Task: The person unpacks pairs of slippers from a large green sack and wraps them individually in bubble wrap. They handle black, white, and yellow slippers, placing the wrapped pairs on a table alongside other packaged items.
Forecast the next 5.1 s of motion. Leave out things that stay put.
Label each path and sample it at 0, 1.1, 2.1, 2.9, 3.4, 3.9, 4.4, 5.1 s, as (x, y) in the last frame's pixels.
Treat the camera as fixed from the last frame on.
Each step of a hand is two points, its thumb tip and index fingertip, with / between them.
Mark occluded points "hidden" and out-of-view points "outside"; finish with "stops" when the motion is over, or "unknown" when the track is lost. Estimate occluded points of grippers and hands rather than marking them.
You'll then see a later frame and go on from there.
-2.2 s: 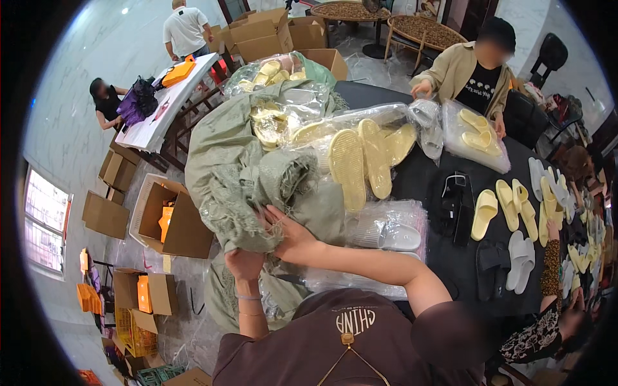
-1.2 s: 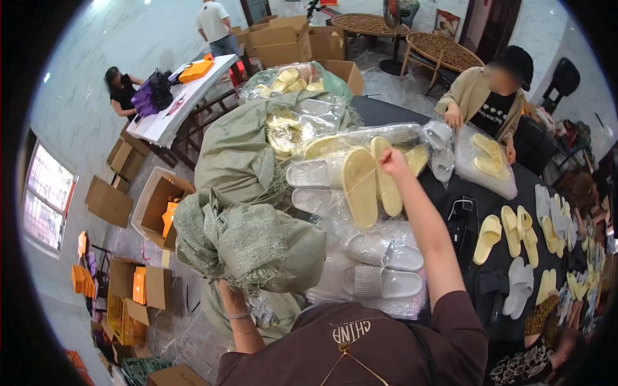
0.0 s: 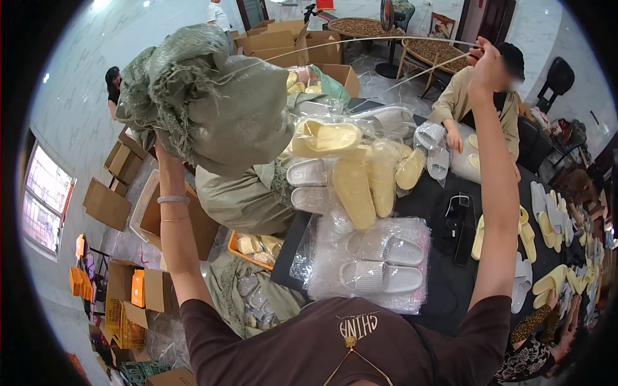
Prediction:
empty green woven sack: (208, 101) (262, 55) (508, 261) (512, 350) (514, 351) (515, 352) (510, 332) hidden
left hand: (159, 121)/(167, 109) (193, 66)/(203, 54) (485, 247)/(495, 235) (452, 364)/(465, 367) (513, 321)/(503, 350) (517, 328)/(513, 334) (477, 340)/(489, 339) (451, 285)/(461, 286)
right hand: (488, 45)/(477, 38) (512, 158)/(508, 157) (496, 319)/(498, 306) unknown

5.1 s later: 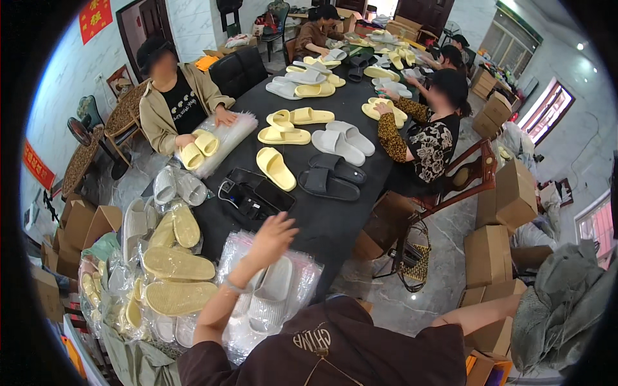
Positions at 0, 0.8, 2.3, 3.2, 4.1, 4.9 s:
bagged pair of yellow slippers: (181, 281) (181, 281) (181, 281) (172, 268) (158, 252) (158, 252)
left hand: (291, 243)/(297, 232) (242, 291)/(243, 282) (255, 347)/(248, 343) (160, 277)/(150, 276) (220, 296)/(210, 292) (328, 368)/(325, 372)
right hand: (556, 213)/(565, 202) (456, 187)/(456, 185) (309, 208)/(305, 205) (265, 273)/(258, 269) (251, 288)/(247, 286) (235, 374)/(217, 380)

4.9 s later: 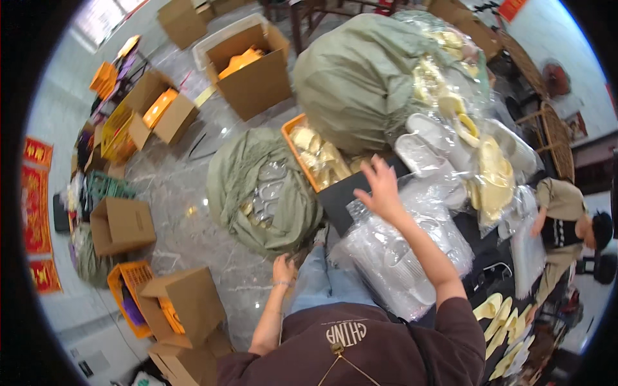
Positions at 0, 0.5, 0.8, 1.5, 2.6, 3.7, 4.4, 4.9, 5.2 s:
green woven sack of slippers: (266, 193) (266, 193) (266, 193) (259, 192) (262, 187) (210, 204) outside (421, 58) (437, 64)
bagged pair of yellow slippers: (458, 116) (468, 126) (491, 168) (492, 189) stops
left hand: (292, 262)/(287, 255) (302, 248)/(299, 241) (313, 236)/(312, 229) (283, 259)/(274, 252) (219, 201)/(211, 199) (131, 238)/(138, 231) (237, 27)/(260, 23) (372, 33)/(380, 31) (371, 18)/(380, 21)
right hand: (362, 192)/(368, 165) (482, 150)/(481, 148) (507, 210)/(506, 200) (428, 250)/(431, 242) (292, 198)/(309, 188) (244, 160)/(233, 158) unknown

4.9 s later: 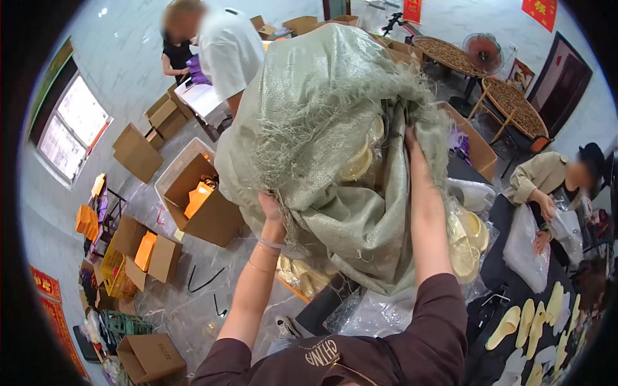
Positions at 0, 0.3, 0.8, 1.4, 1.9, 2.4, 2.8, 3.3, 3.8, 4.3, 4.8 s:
green woven sack of slippers: (333, 159) (349, 160) (323, 143) (329, 142) (329, 151) (319, 150) (312, 146) (327, 137) (300, 113) (341, 132) (345, 147)
left hand: (268, 178)/(277, 167) (258, 170)/(270, 161) (183, 170)/(189, 161) (231, 176)/(211, 175) (268, 194)/(268, 175) (243, 199)/(241, 196) (267, 73)/(257, 53) (294, 6)/(305, 12) outside (290, 24)/(282, 6) (397, 74)/(402, 66)
right hand: (410, 122)/(411, 124) (399, 152)/(423, 147) (439, 173)/(435, 171) (438, 182)/(436, 179) (405, 204)/(401, 199) (382, 231)/(386, 225) (385, 186)/(381, 177) (393, 124)/(422, 106) (413, 47)/(418, 33) (434, 67)/(429, 64) (437, 96)/(439, 88)

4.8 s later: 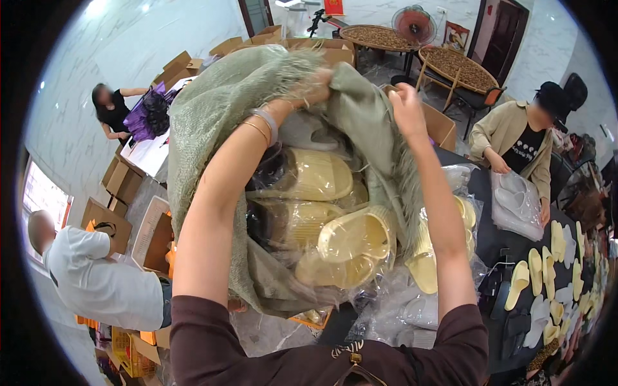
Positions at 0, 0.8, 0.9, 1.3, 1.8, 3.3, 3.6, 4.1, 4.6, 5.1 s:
green woven sack of slippers: (299, 183) (302, 180) (305, 176) (305, 173) (297, 176) (296, 174) (296, 172) (302, 184) (299, 206) (306, 218)
left hand: (331, 86)/(335, 75) (311, 78)/(306, 55) (299, 90)/(303, 58) (222, 47)/(221, 51) (222, 58)/(217, 63) (192, 226)/(192, 222) (205, 234)/(200, 227) (217, 253)/(201, 245) (297, 265)/(268, 254) (300, 277)/(276, 265)
right hand: (381, 98)/(382, 89) (414, 112)/(405, 112) (417, 119)/(408, 119) (396, 102)/(388, 103) (383, 103)/(378, 100) (411, 152)/(412, 154) (425, 136)/(425, 136) (423, 175)/(421, 169) (371, 237)/(392, 215) (373, 254)/(392, 235)

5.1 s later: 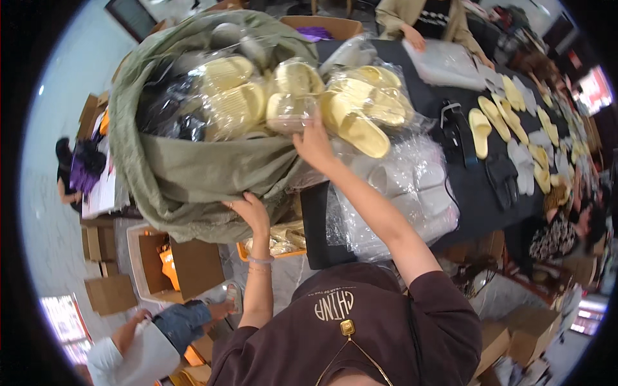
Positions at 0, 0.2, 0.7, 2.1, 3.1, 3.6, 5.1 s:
green woven sack of slippers: (212, 125) (220, 121) (263, 126) stops
left hand: (247, 193)/(222, 194) (279, 204)/(247, 205) (324, 213)/(314, 212) (333, 230)/(325, 230) (344, 229)/(316, 232) (348, 232)/(320, 234) (351, 228)/(322, 230)
right hand: (298, 137)/(305, 112) (334, 197)/(332, 181) (476, 188)/(472, 185) (436, 143)/(442, 130) (458, 124)/(465, 102) (453, 118)/(451, 94) (466, 128)/(473, 109)

